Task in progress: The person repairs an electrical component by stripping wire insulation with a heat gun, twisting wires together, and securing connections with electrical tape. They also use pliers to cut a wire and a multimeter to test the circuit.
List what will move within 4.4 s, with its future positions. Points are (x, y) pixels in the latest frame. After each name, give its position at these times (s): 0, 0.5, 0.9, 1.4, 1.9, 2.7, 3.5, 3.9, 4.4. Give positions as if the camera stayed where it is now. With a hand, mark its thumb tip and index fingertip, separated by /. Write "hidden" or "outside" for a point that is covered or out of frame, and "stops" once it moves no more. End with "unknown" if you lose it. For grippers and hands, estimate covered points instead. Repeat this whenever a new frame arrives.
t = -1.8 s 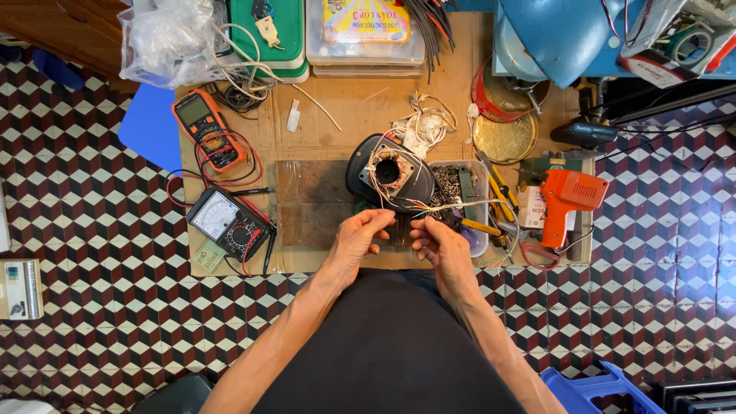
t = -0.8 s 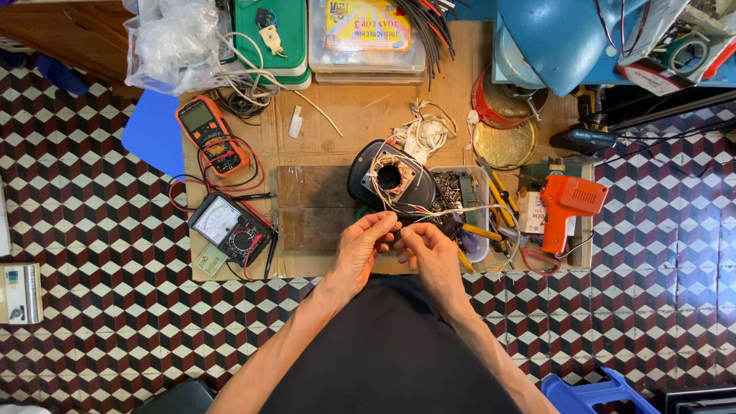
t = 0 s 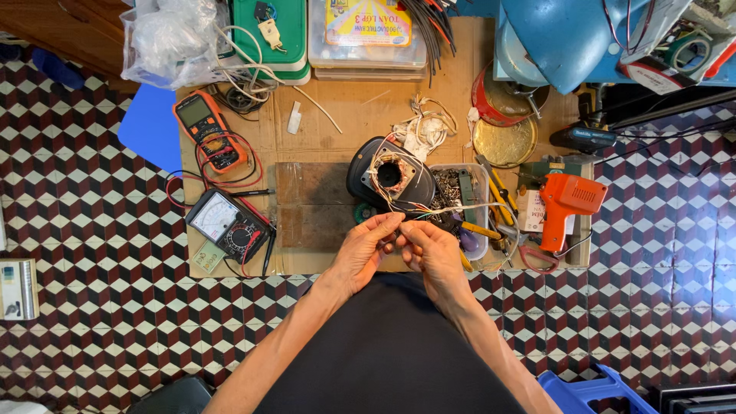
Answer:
thin motor lead wires: (393, 207) (395, 208) (395, 210) (396, 210) (392, 212) (374, 231) stops
left hand: (393, 217)/(400, 221) (395, 217)/(396, 222) (398, 218)/(402, 223) (397, 218)/(400, 222) (398, 219)/(403, 219) (441, 257)/(435, 265) (464, 240)/(468, 258) (443, 187)/(442, 193) (420, 77)/(395, 82)
right hand: (407, 225)/(401, 230) (406, 231)/(410, 223) (413, 231)/(408, 237) (408, 230)/(413, 226) (436, 234)/(429, 238) (538, 234)/(529, 227) (535, 214)/(524, 223) (521, 204)/(506, 226) (485, 242)/(467, 251)

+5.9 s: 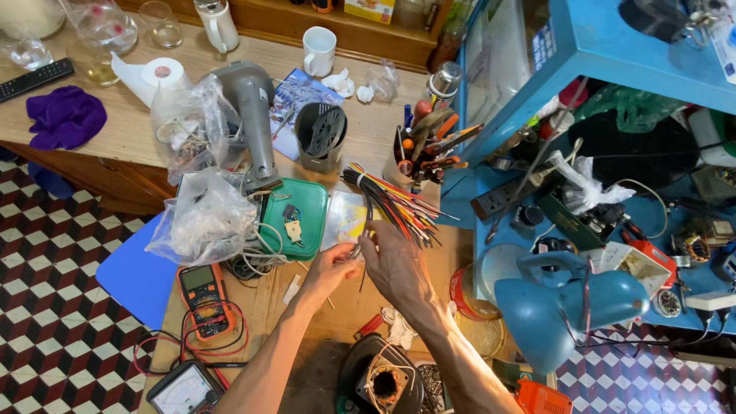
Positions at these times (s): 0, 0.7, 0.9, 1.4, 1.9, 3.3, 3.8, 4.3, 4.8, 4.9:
red-handled scissors: outside outside outside outside outside outside outside outside (389, 307) (380, 302)
black heat-shrink tube: (368, 224) (377, 218) (382, 225) (390, 225) (389, 228) (396, 232) (391, 236) (383, 221) (358, 220) (357, 220)
left hand: (356, 261)/(358, 250) (349, 257)/(359, 258) (356, 257)/(362, 254) (379, 263)/(380, 257) (400, 279)/(390, 272) (385, 270)/(378, 267) (384, 272)/(378, 271) (359, 258)/(356, 253) (329, 248)/(327, 243) (325, 246)/(325, 242)
right hand: (361, 233)/(367, 225) (478, 367)/(471, 357) (505, 402)/(496, 394) outside outside outside outside outside (375, 306)/(383, 329) (368, 301)/(375, 324)

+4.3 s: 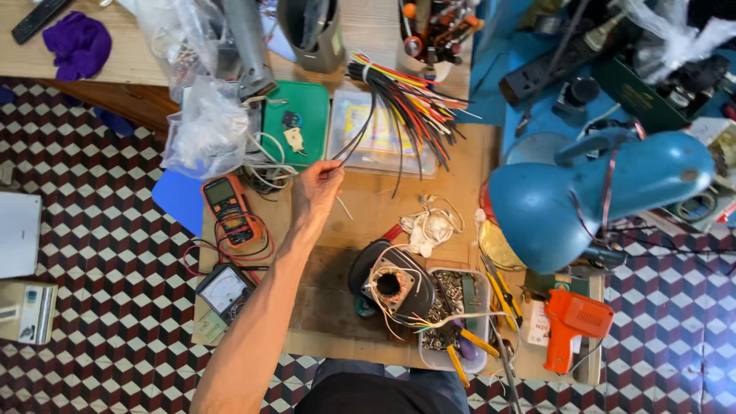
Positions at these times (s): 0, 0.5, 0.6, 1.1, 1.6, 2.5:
red-handled scissors: (509, 380) (353, 209) (344, 206) (341, 201) (338, 209) (348, 212)
black heat-shrink tube: (366, 127) (327, 123) (326, 124) (332, 125) (336, 128) (355, 129)
left hand: (342, 169)/(340, 165) (296, 156)/(299, 153) (292, 154)/(296, 152) (291, 158)/(296, 154) (286, 159)/(294, 159) (307, 164)/(313, 163)
right hand: (487, 368)/(503, 367) (332, 210)/(349, 236) (323, 205)/(341, 231) (323, 204)/(340, 226) (321, 209)/(335, 234) (332, 211)/(345, 235)

